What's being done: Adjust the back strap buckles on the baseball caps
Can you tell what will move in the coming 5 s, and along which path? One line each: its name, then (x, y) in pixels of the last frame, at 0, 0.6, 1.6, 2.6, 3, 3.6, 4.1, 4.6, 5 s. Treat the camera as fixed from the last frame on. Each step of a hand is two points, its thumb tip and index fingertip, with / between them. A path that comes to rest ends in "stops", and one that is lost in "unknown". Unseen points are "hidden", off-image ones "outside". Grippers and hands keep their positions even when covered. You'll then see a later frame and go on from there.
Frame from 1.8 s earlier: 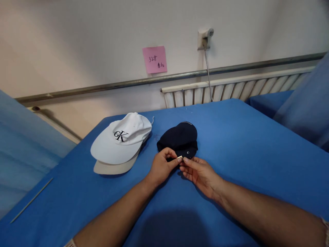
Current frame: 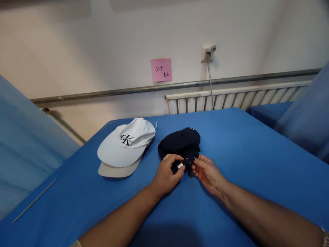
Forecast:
left hand: (183, 167)/(184, 161) (174, 155)/(176, 156) (178, 161)/(178, 157) (180, 167)/(178, 166) (175, 165)/(176, 167) (178, 162)/(179, 159) (178, 161)/(174, 162) (175, 163)/(175, 169) (175, 166)/(173, 170)
right hand: (192, 158)/(193, 159) (189, 162)/(186, 152) (189, 161)/(183, 160) (186, 164)/(186, 165) (189, 170)/(184, 170) (191, 167)/(186, 167) (192, 164)/(187, 165) (190, 165)/(184, 166) (188, 168)/(182, 171)

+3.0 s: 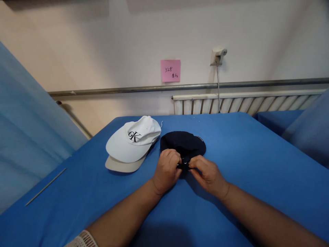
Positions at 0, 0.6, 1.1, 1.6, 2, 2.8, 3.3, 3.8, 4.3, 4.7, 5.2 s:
left hand: (180, 164)/(181, 166) (183, 162)/(184, 159) (183, 160)/(179, 161) (180, 162)/(180, 167) (180, 165)/(178, 169) (184, 162)/(181, 166) (188, 166)/(186, 159) (185, 163)/(186, 163) (188, 169)/(188, 165) (187, 168)/(186, 163) (185, 164)/(184, 160)
right hand: (193, 170)/(189, 170) (195, 167)/(190, 167) (197, 164)/(192, 165) (195, 165)/(189, 165) (193, 168)/(186, 170) (195, 166)/(189, 166) (197, 164)/(192, 163) (192, 164)/(193, 165) (196, 169)/(191, 163) (196, 165)/(192, 162) (194, 165)/(190, 159)

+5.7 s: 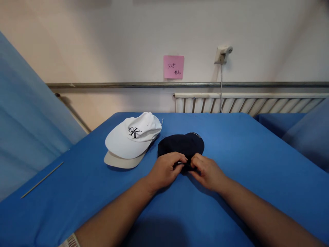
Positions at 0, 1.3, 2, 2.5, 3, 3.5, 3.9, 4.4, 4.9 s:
dark navy baseball cap: (182, 147) (187, 151) (190, 154) (193, 157) (194, 157) (193, 154) (188, 156) (188, 158) (191, 158)
left hand: (182, 165)/(188, 164) (176, 167)/(176, 163) (181, 159)/(185, 156) (184, 163)/(187, 159) (175, 151)/(175, 154) (172, 151)/(172, 151) (172, 149)/(172, 149) (175, 150)/(175, 154) (183, 160)/(184, 153)
right hand: (193, 171)/(194, 171) (192, 173)/(196, 175) (197, 161)/(196, 162) (204, 159)/(205, 164) (211, 152)/(212, 157) (213, 151)/(213, 154) (202, 160)/(204, 165) (199, 161)/(201, 166) (198, 163)/(200, 167)

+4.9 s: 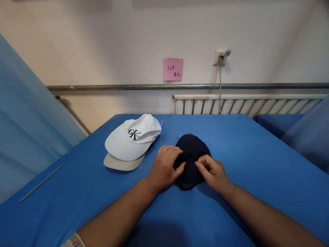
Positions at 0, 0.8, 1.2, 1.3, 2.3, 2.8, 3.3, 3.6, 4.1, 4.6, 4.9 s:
dark navy baseball cap: (191, 160) (188, 163) (189, 163) (189, 163) (188, 161) (181, 163) (181, 166) (182, 169) (181, 172) stops
left hand: (183, 162)/(184, 154) (181, 159)/(184, 149) (186, 155)/(186, 151) (184, 154)/(184, 151) (180, 161)/(186, 151) (171, 151)/(172, 147) (177, 158)/(178, 154) (177, 157)/(177, 153) (177, 159)/(178, 156) stops
right hand: (197, 164)/(199, 169) (195, 173)/(195, 176) (200, 166)/(203, 169) (197, 174)/(203, 174) (197, 167)/(202, 174) (198, 168)/(207, 178) (180, 192)/(188, 188) (182, 191)/(184, 194) (191, 181)/(192, 178) (198, 168)/(195, 162) (199, 163)/(196, 163)

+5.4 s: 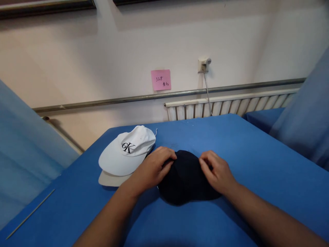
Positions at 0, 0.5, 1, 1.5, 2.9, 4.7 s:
dark navy baseball cap: (186, 178) (186, 173) (183, 172) (183, 172) (196, 155) (234, 122)
left hand: (172, 162)/(178, 162) (168, 149)/(174, 148) (166, 146)/(169, 143) (165, 147)/(167, 144) (166, 146)/(166, 139) (190, 176)/(195, 174)
right hand: (203, 162)/(201, 163) (203, 166)/(208, 172) (204, 165)/(210, 171) (208, 173)/(213, 178) (221, 160)/(227, 164) unknown

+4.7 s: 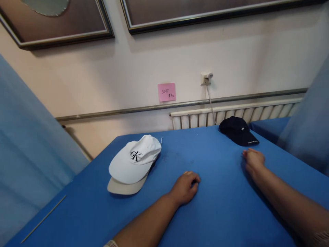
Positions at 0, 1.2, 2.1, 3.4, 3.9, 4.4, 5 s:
white CK baseball cap: (135, 157) (135, 157) (198, 174) (191, 164) (185, 161) stops
left hand: (196, 186)/(201, 184) (147, 154)/(148, 152) (176, 167)/(180, 167) unknown

